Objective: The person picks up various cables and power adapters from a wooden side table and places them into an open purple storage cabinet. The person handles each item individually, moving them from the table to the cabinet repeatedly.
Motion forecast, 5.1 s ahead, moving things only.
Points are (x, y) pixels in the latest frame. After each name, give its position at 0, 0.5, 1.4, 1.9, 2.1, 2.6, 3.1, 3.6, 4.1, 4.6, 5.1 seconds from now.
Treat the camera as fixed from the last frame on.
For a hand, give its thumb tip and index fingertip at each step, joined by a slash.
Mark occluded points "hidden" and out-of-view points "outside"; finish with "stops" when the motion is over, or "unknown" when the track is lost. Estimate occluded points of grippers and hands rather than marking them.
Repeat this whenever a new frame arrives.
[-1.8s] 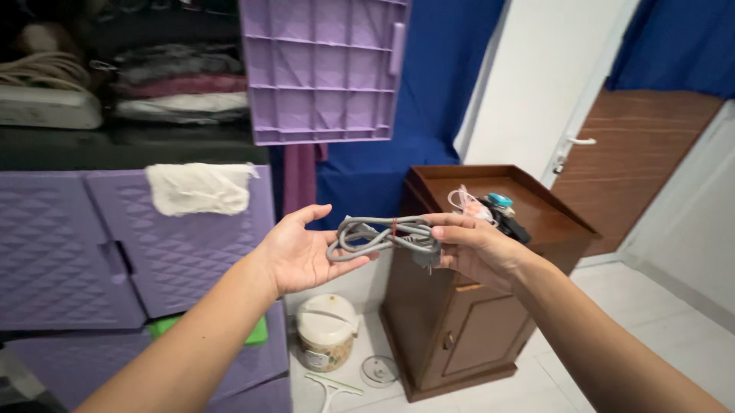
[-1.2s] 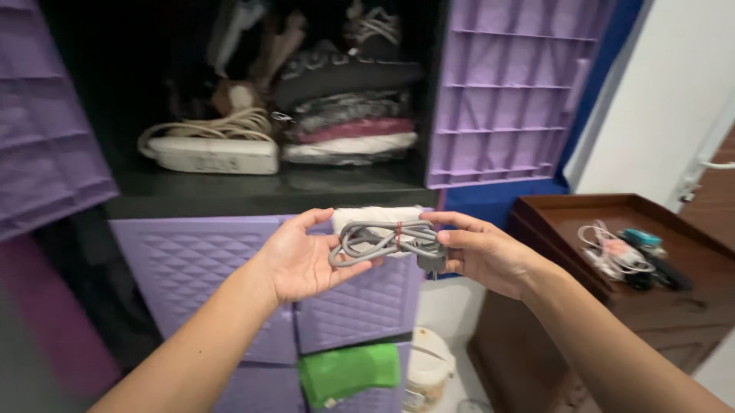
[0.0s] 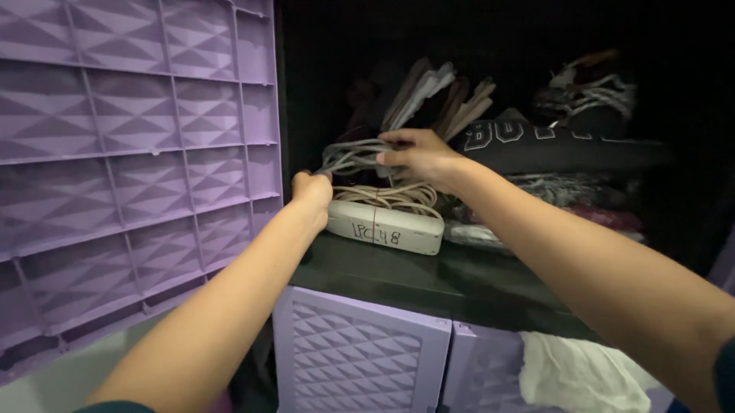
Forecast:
coiled gray power cable: (358, 157) (354, 164) (377, 165) (360, 186) (360, 186) (360, 186) (360, 186) hidden hidden hidden hidden
left hand: (329, 173)/(314, 172) (331, 182)/(321, 190) (384, 190)/(369, 156) (382, 204)/(360, 159) (391, 224)/(361, 174) (468, 334)/(440, 258) outside/(634, 383) outside outside outside outside
right hand: (377, 159)/(383, 139) (386, 176)/(392, 164) (393, 242)/(391, 203) (428, 239)/(412, 212) (450, 243)/(469, 194) (477, 354)/(519, 285) outside outside outside outside outside

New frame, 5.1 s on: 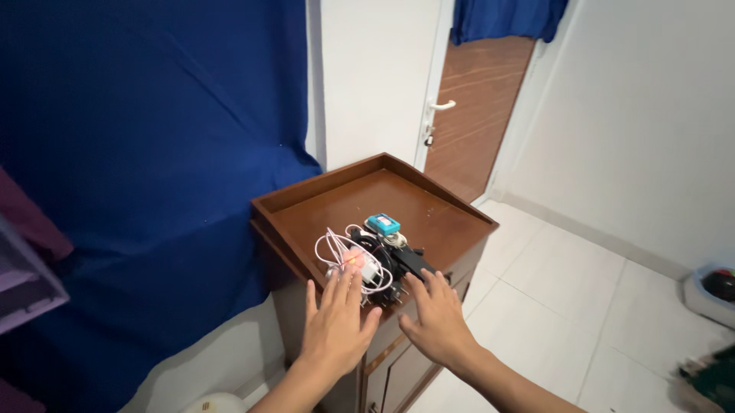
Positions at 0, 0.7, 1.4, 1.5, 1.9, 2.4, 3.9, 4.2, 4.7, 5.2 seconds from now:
coiled black power cable with white tag: (377, 264) (377, 264) (369, 275) (371, 269) (379, 231) (367, 261) (348, 398) outside outside hidden
pink and white charger with pink cable: (356, 259) (337, 273) (315, 245) (313, 243) (329, 247) stops
left hand: (376, 312)/(353, 269) (359, 270)/(343, 286) (334, 256)/(302, 247) (334, 258)/(299, 247) (329, 203)/(324, 219) (330, 237)/(340, 243) (277, 373)/(297, 374) outside outside unknown
right hand: (405, 318)/(411, 272) (367, 288)/(357, 285) (374, 274)/(379, 282) (377, 270)/(379, 278) (386, 231)/(380, 239) (368, 246)/(364, 254) (423, 365)/(377, 365) outside outside unknown

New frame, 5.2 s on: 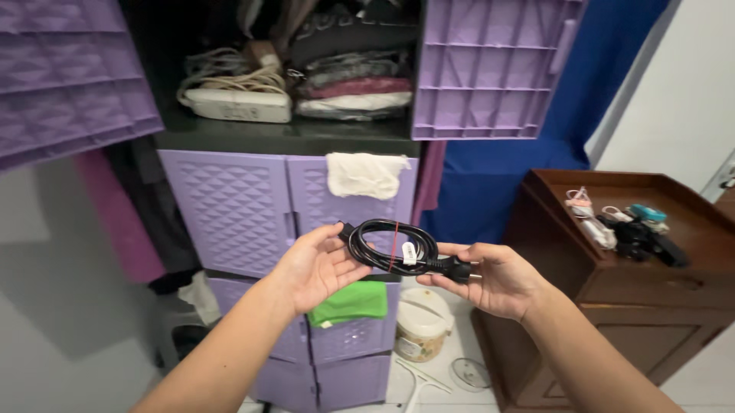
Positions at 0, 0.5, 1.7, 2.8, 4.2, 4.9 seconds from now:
coiled black power cable with white tag: (395, 248) (321, 188) (242, 117) (227, 123) (227, 123) hidden
left hand: (338, 225)/(357, 238) (271, 185)/(281, 187) (207, 114)/(205, 97) (225, 141)/(230, 112) (369, 197)/(374, 161) (525, 289)/(529, 245)
right hand: (462, 253)/(428, 251) (367, 185)/(347, 188) (254, 91)/(258, 107) (262, 110)/(271, 97) (380, 204)/(410, 166) (540, 303)/(598, 276)

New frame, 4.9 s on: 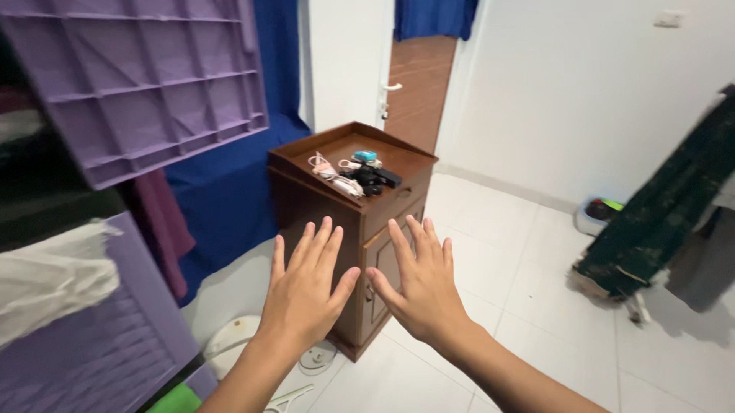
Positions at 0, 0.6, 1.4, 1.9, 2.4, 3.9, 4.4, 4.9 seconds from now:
teal device with white cord: (365, 156) (365, 156) (365, 156) (365, 156) (365, 156) (364, 162) (368, 172) (348, 177)
left hand: (356, 272)/(334, 228) (381, 219)/(364, 184) (361, 184)/(348, 163) (364, 195)/(345, 180) (364, 196)/(348, 185) (347, 159)/(353, 162) (343, 172)/(349, 175) (326, 180)/(331, 181)
right hand: (372, 275)/(395, 225) (401, 233)/(421, 195) (376, 190)/(387, 166) (379, 196)/(377, 172) (368, 184)/(368, 172) (389, 148)/(376, 154) (392, 156)/(379, 163) (373, 163)/(359, 170)

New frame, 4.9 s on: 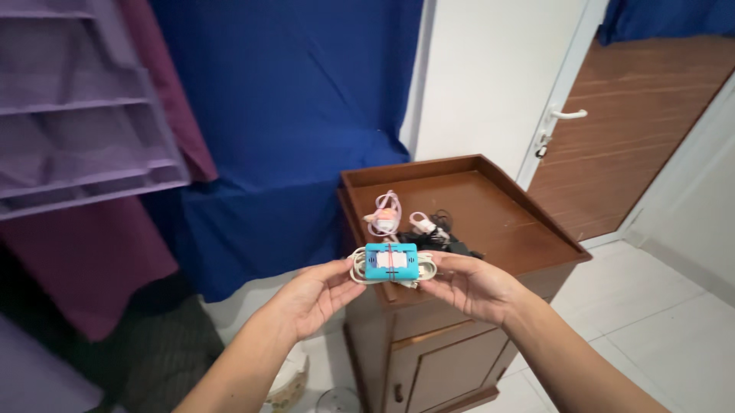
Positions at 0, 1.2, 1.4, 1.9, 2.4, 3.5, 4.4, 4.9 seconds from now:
teal device with white cord: (392, 262) outside outside outside outside outside outside outside
left hand: (347, 259)/(360, 261) outside outside outside outside outside outside outside
right hand: (436, 257)/(415, 257) outside outside outside outside outside outside outside

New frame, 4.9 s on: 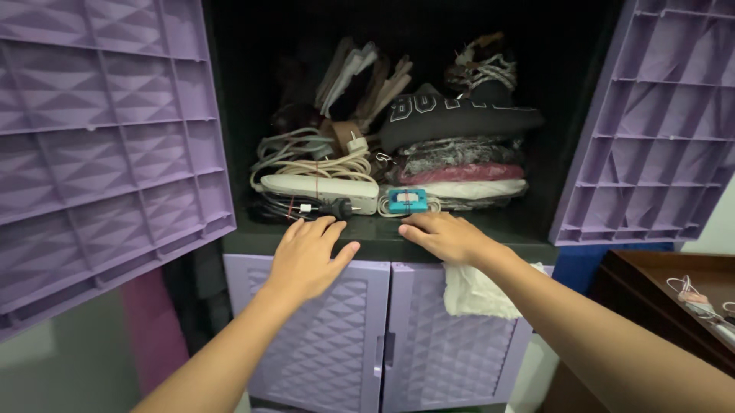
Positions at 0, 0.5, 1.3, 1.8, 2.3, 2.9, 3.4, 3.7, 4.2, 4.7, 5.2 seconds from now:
left hand: (354, 244)/(340, 221) (388, 320)/(376, 277) (566, 361)/(546, 308) (698, 382)/(667, 327) outside outside/(715, 317) (726, 356)/(704, 329) (720, 360)/(695, 334) (699, 370)/(681, 336) (707, 360)/(680, 338) (678, 308)/(683, 311)
right hand: (403, 229)/(408, 227) (425, 321)/(444, 273) (576, 370)/(596, 316) (719, 397)/outside outside outside (730, 378)/(733, 347) (732, 385)/(718, 351) (705, 373)/(703, 353) outside/(724, 353) outside

